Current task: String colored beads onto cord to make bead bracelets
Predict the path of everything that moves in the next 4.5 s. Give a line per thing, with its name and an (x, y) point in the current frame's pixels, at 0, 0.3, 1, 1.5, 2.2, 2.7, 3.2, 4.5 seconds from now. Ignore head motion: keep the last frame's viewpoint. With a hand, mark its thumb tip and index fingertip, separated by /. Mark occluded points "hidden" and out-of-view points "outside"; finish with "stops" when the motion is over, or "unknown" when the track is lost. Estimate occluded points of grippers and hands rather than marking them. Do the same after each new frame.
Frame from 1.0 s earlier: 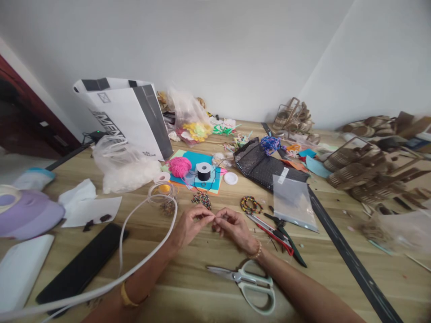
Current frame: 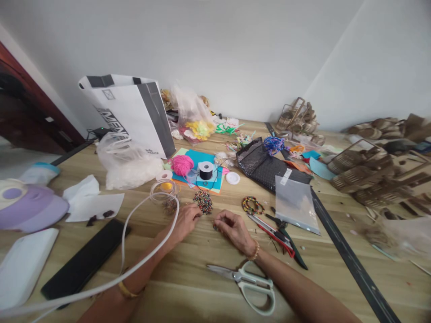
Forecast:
left hand: (196, 216)/(202, 221) (201, 216)/(205, 219) (214, 220)/(211, 219) stops

